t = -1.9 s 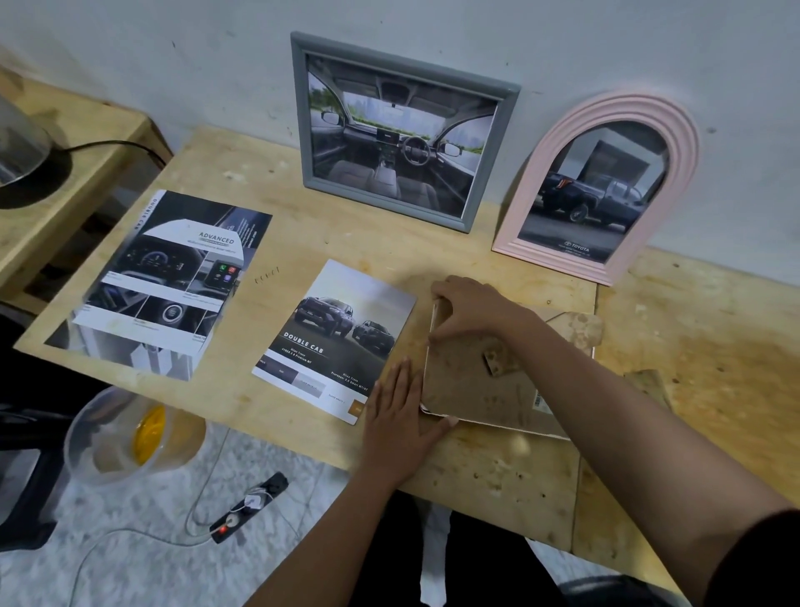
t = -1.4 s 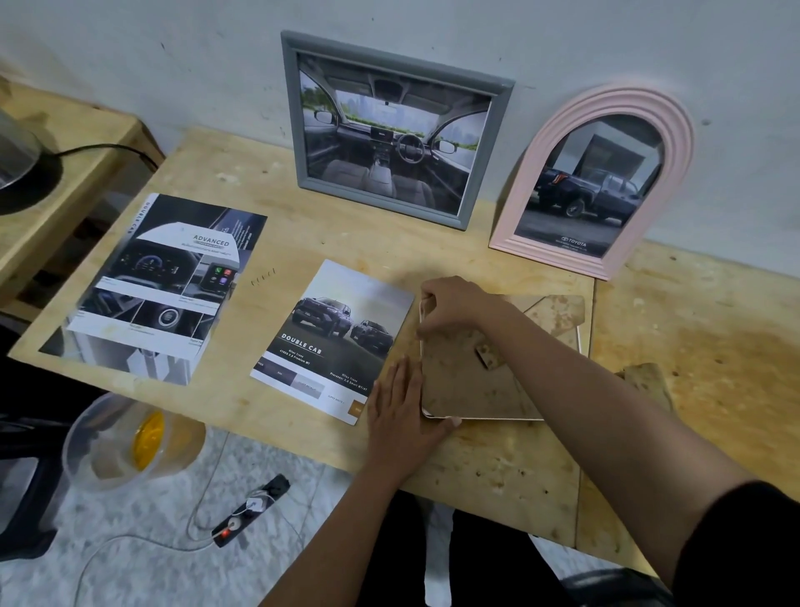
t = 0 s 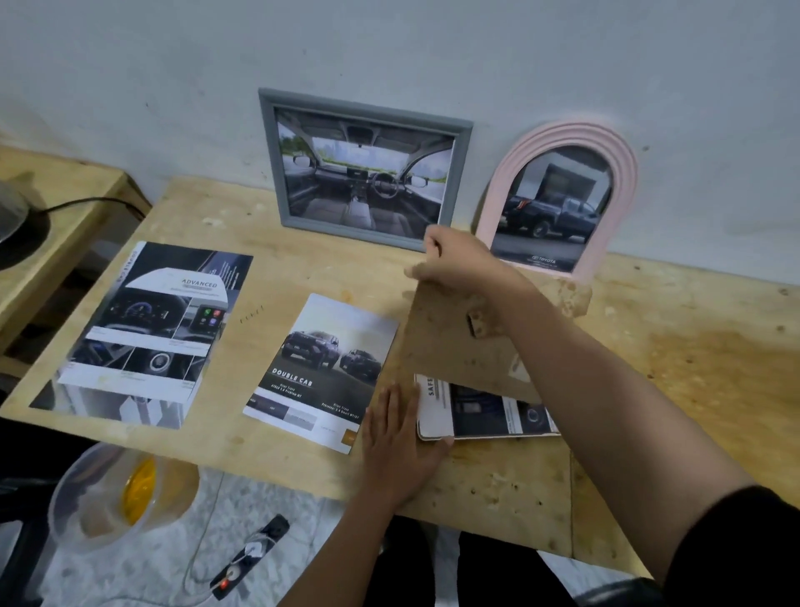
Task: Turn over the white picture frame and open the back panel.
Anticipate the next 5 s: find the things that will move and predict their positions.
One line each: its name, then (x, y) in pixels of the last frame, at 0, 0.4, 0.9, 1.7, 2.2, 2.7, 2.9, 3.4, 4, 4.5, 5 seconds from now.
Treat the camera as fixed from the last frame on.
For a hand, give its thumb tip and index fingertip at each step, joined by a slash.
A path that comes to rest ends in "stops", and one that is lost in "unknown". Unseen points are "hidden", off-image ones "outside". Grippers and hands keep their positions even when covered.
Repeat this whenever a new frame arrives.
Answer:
brown back panel with stand: (491, 333) (537, 308) (695, 367) (703, 346) stops
"Safety" car picture: (485, 403) (485, 403) (485, 403) (485, 403) (485, 403) (485, 403) (487, 386) (487, 388) (491, 393) stops
left hand: (453, 437)/(406, 378) (452, 441)/(411, 376) (451, 438)/(407, 377) (452, 437)/(411, 381) (453, 433)/(413, 382) (450, 439)/(407, 378) (449, 439)/(407, 378) (451, 441)/(409, 377) (449, 440)/(409, 377) (448, 442)/(412, 378) (475, 407)/(465, 365)
right hand: (404, 268)/(432, 257) (658, 249)/(643, 289) (683, 429)/(689, 436) (691, 398)/(697, 395) (549, 383)/(553, 373) (515, 394)/(558, 375) (497, 400)/(554, 372) (498, 402)/(531, 374) (493, 439)/(496, 384) (496, 437)/(492, 397) (504, 440)/(493, 401)

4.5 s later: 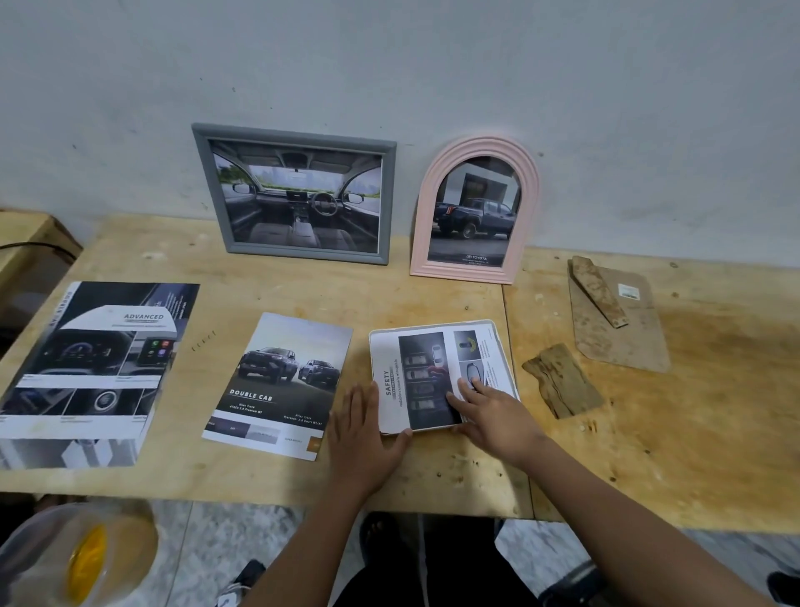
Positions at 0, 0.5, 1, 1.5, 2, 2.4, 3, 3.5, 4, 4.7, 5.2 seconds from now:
"Safety" car picture: (440, 379) (439, 377) (443, 376) (443, 377) (442, 377) (443, 380) (446, 381) (458, 323) (298, 426) (78, 365) (48, 312)
left hand: (409, 429)/(369, 378) (431, 395)/(418, 360) (449, 350)/(434, 320) (449, 343)/(438, 321) (445, 332)/(445, 331) (439, 330)/(447, 319) (443, 339)/(457, 342) (399, 285)/(404, 297) (263, 475)/(181, 431) (5, 419)/(5, 397) outside
right hand: (453, 420)/(446, 386) (458, 418)/(447, 388) (454, 427)/(451, 398) (452, 421)/(448, 387) (482, 365)/(503, 345) (492, 358)/(502, 343) (511, 354)/(510, 357) (527, 309)/(513, 306) (375, 454)/(354, 419) (142, 384)/(140, 370) (0, 289)/(35, 311)

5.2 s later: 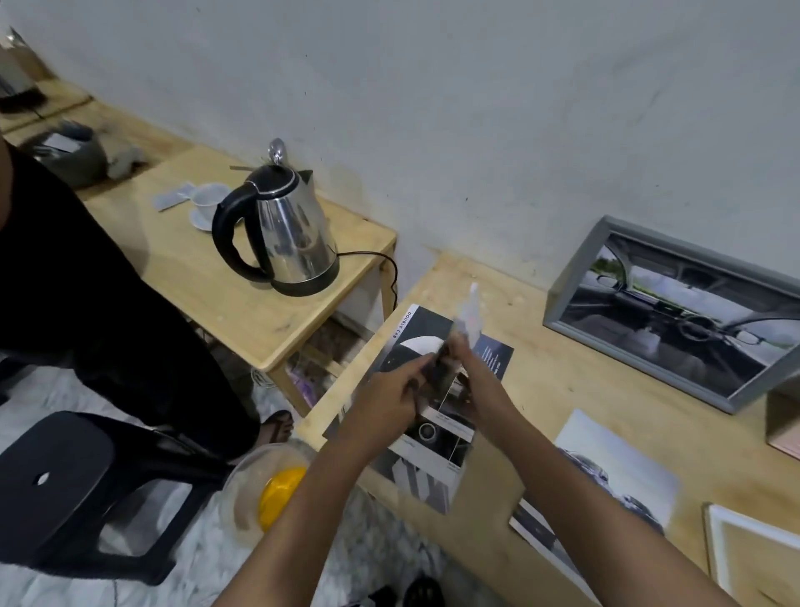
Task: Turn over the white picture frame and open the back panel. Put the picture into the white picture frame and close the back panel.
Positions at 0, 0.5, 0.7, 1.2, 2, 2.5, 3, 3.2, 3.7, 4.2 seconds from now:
white picture frame: (759, 563) (759, 563) (759, 563) (759, 563) (759, 563) (759, 563) (759, 563) (759, 563) (780, 599) outside
"Safety" car picture: (452, 357) (433, 385) (425, 406) (411, 399) stops
"Double Cab" truck picture: (598, 501) (598, 501) (598, 501) (598, 501) (578, 503) (681, 458) outside outside outside outside
left hand: (407, 386)/(435, 348) (441, 429)/(434, 396) (425, 441)/(414, 405) (410, 439)/(391, 406) (545, 486)/(523, 459) (647, 418)/(658, 451) outside outside outside outside
right hand: (450, 336)/(436, 348) (464, 384)/(464, 380) (459, 411)/(469, 390) (467, 436)/(461, 410) (612, 538)/(633, 543) (731, 513)/(714, 486) outside outside outside outside

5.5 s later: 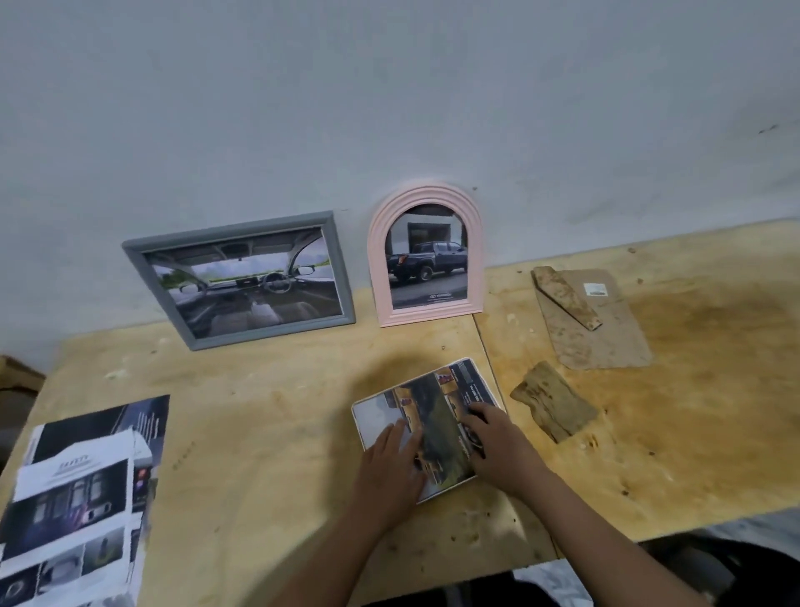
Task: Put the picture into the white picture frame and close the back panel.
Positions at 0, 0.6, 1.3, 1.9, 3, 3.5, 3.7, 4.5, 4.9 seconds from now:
brown back panel with stand: (591, 319) (591, 319) (598, 327) (582, 346) (436, 427) (433, 432) stops
"Double Cab" truck picture: (431, 429) (415, 425) (415, 425) (415, 425) hidden hidden hidden hidden hidden
left hand: (427, 462)/(420, 418) (538, 352)/(529, 345) (579, 337)/(557, 343) (553, 368)/(534, 350) (382, 454)/(361, 425) (381, 470)/(363, 444) (387, 469)/(355, 446) (420, 489)/(358, 442) (418, 488)/(358, 443)
right hand: (464, 443)/(456, 401) (611, 357)/(593, 353) (640, 355)/(635, 352) (594, 401)/(582, 381) (484, 448)/(491, 439) (481, 452)/(504, 447) (478, 453)/(503, 446) (487, 457)/(494, 424) (491, 457)/(514, 451)

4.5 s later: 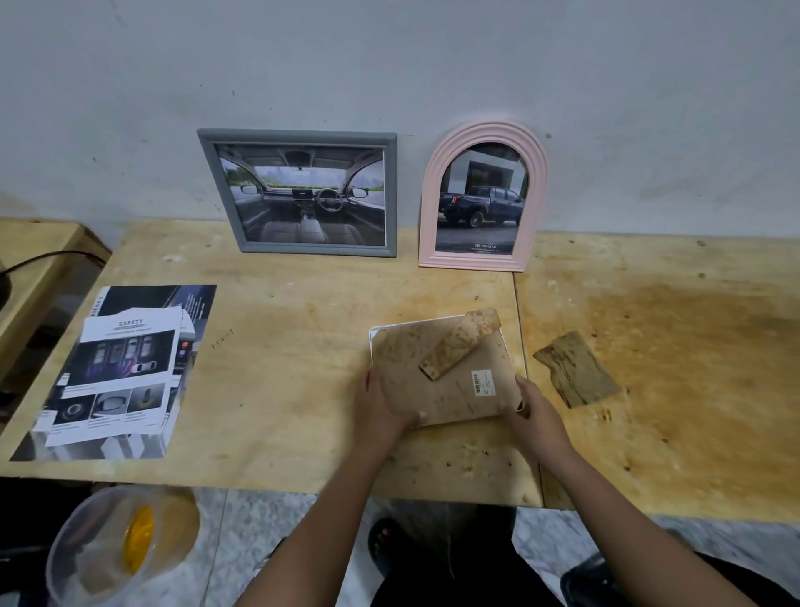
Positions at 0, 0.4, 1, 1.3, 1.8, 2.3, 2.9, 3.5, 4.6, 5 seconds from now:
white picture frame: (444, 372) (444, 372) (440, 371) (440, 373) (442, 371) (443, 370) (446, 372) (443, 372) (484, 351) (472, 371)
left hand: (428, 414)/(378, 361) (426, 413)/(378, 363) (425, 395)/(404, 343) (459, 389)/(433, 335) (452, 383)/(431, 338) (454, 384)/(433, 345) (454, 380)/(420, 332) (438, 375)/(413, 340) (396, 361)/(396, 337) (399, 377)/(400, 361)
right hand: (498, 402)/(512, 377) (502, 404)/(526, 403) (487, 396)/(502, 357) (486, 399)/(491, 355) (485, 376)/(468, 334) (484, 371)/(476, 340) (486, 419)/(493, 379) (485, 409)/(489, 381) (557, 356)/(544, 341) (545, 383)/(536, 369)

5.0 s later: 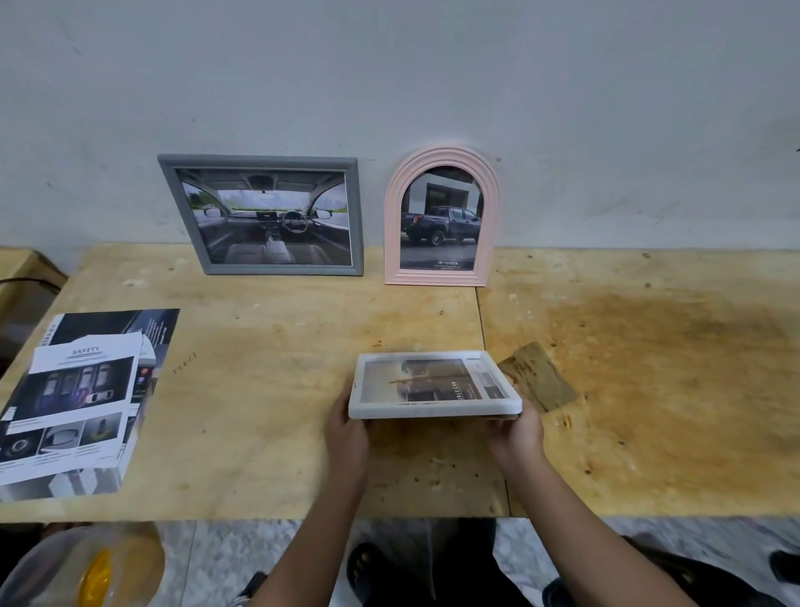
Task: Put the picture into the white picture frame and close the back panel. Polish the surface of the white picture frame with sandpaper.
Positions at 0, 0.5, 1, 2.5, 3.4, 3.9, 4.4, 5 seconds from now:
white picture frame: (434, 384) (431, 402) (434, 404) (433, 410) (433, 410) (433, 410) (433, 410) (442, 402)
"Double Cab" truck picture: (431, 380) (430, 401) (438, 403) (434, 419) (434, 419) (434, 419) (434, 419) (444, 412)
brown sandpaper piece: (539, 377) (539, 377) (537, 374) (432, 356) (364, 432) (357, 385) (366, 357) (380, 356)
left hand: (363, 393)/(364, 377) (380, 425)/(376, 420) (406, 459)/(358, 419) (374, 463)/(347, 436) (367, 472)/(346, 449) (367, 465)/(350, 445) (360, 448)/(350, 444) (358, 419)/(356, 425)
right hand: (504, 392)/(495, 380) (512, 411)/(494, 403) (525, 403)/(517, 385) (434, 354)/(430, 340) (378, 472)/(352, 457) (364, 396)/(336, 392) (369, 366)/(343, 364) (384, 361)/(356, 367)

